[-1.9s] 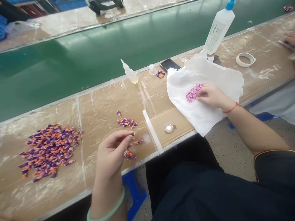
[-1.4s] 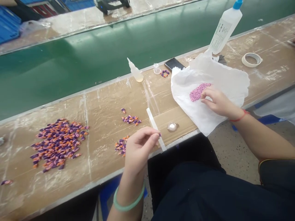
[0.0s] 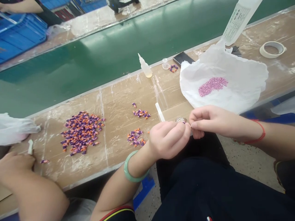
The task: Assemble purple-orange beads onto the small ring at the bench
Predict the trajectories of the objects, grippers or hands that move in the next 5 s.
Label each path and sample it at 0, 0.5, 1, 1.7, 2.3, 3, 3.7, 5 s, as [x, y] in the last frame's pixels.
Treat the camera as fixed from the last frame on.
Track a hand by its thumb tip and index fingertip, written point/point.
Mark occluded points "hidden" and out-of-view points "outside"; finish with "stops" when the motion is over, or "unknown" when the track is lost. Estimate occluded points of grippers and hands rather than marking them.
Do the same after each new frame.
purple-orange bead: hidden hidden [169, 134] [172, 133] [171, 136] [172, 138] [170, 138] [139, 158]
tiny pink ring: [191, 127] [188, 126] hidden hidden [176, 134] [173, 136] [170, 136] [139, 157]
left hand: [186, 132]/[191, 133] [175, 128]/[176, 129] [169, 135]/[168, 134] [172, 135]/[170, 133] [173, 141]/[168, 140] [174, 144]/[169, 141] [172, 142]/[168, 141] [137, 160]/[138, 157]
right hand: [191, 129]/[195, 132] [192, 125]/[197, 128] [186, 118]/[190, 119] [183, 121]/[192, 121] [178, 134]/[180, 139] [174, 140]/[177, 143] [174, 137]/[178, 143] [165, 154]/[159, 159]

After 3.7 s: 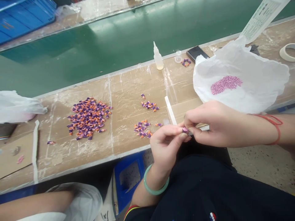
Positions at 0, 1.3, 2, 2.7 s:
purple-orange bead: [185, 130] [147, 149] hidden hidden
tiny pink ring: [186, 129] [147, 147] hidden hidden
left hand: [187, 135]/[183, 133] [146, 150]/[146, 147] [128, 124]/[135, 116] [163, 148]/[170, 148]
right hand: [190, 129]/[193, 136] [173, 147]/[168, 151] [157, 141]/[149, 127] [141, 137]/[142, 139]

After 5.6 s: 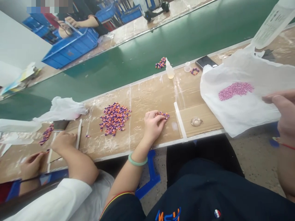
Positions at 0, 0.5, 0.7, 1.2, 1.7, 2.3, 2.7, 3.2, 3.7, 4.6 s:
purple-orange bead: hidden [165, 123] [172, 130] [176, 133] [189, 131] [210, 126] [208, 128] [199, 125] [186, 129] [189, 129]
tiny pink ring: hidden hidden hidden hidden hidden hidden [211, 126] [204, 122] [199, 124] [192, 126]
left hand: [165, 119]/[165, 120] [165, 124]/[163, 122] [173, 130]/[170, 129] [177, 132]/[176, 133] [213, 124]/[214, 125] [211, 123]/[211, 128] [207, 126]/[206, 132] [198, 122]/[197, 123] [188, 130]/[185, 129] [188, 132]/[185, 129]
right hand: [268, 99]/[265, 96] [246, 96]/[243, 97] [242, 97]/[242, 97] [239, 96]/[239, 98] [226, 114]/[228, 119] [219, 119]/[218, 128] [214, 126]/[217, 130] [208, 123]/[213, 128] [203, 119]/[208, 120] [192, 126]/[200, 131]

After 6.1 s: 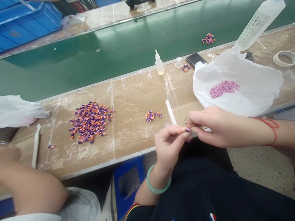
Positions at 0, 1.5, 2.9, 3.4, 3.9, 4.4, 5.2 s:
purple-orange bead: [188, 130] [162, 130] stops
purple-orange bead: hidden hidden [212, 125] hidden hidden hidden [190, 133]
left hand: [190, 134]/[186, 132] [158, 117]/[159, 120] [212, 123]/[212, 128] [205, 124]/[205, 129] [213, 130]/[205, 135] [204, 131]/[204, 137] [190, 129]/[189, 129]
right hand: [194, 130]/[200, 134] [236, 93]/[231, 95] [217, 118]/[221, 125] [214, 119]/[216, 126] [219, 130]/[213, 136] [213, 127]/[212, 131] [206, 127]/[211, 132]

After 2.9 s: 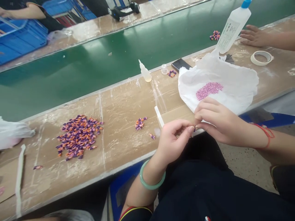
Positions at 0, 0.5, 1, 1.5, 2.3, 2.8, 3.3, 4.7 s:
purple-orange bead: [194, 128] hidden hidden hidden [171, 141] [162, 144] [159, 140] [167, 148]
tiny pink ring: hidden hidden hidden hidden [184, 133] [177, 132] [171, 131] [170, 144]
left hand: [194, 127]/[195, 132] [189, 127]/[189, 133] [193, 134]/[188, 139] [184, 136]/[185, 142] [172, 135]/[172, 135] [164, 141]/[162, 142] [163, 142]/[162, 139] [171, 152]/[168, 148]
right hand: [198, 121]/[201, 128] [194, 122]/[196, 130] [198, 134]/[194, 140] [191, 132]/[191, 136] [188, 132]/[192, 136] [185, 120]/[187, 122] [171, 129]/[181, 130] [172, 146]/[178, 150]

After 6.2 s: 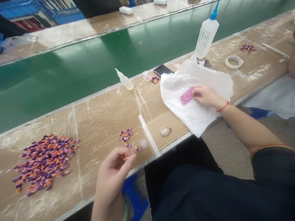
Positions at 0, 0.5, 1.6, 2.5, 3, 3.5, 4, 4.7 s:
purple-orange bead: [129, 158] [150, 156] [180, 133] [181, 143] [176, 139] [176, 139] [169, 139] [160, 140]
tiny pink ring: hidden hidden hidden hidden hidden [177, 134] [177, 137] [169, 133]
left hand: [135, 155]/[130, 159] [149, 154]/[149, 159] [181, 129]/[183, 129] [181, 136]/[181, 144] [175, 131]/[177, 138] [176, 133]/[177, 139] [174, 135]/[176, 142] [157, 138]/[159, 140]
right hand: [194, 96]/[193, 98] [193, 97]/[193, 99] [186, 124]/[188, 129] [184, 132]/[185, 137] [180, 134]/[178, 139] [182, 133]/[182, 138] [182, 133]/[182, 138] [172, 133]/[176, 136]

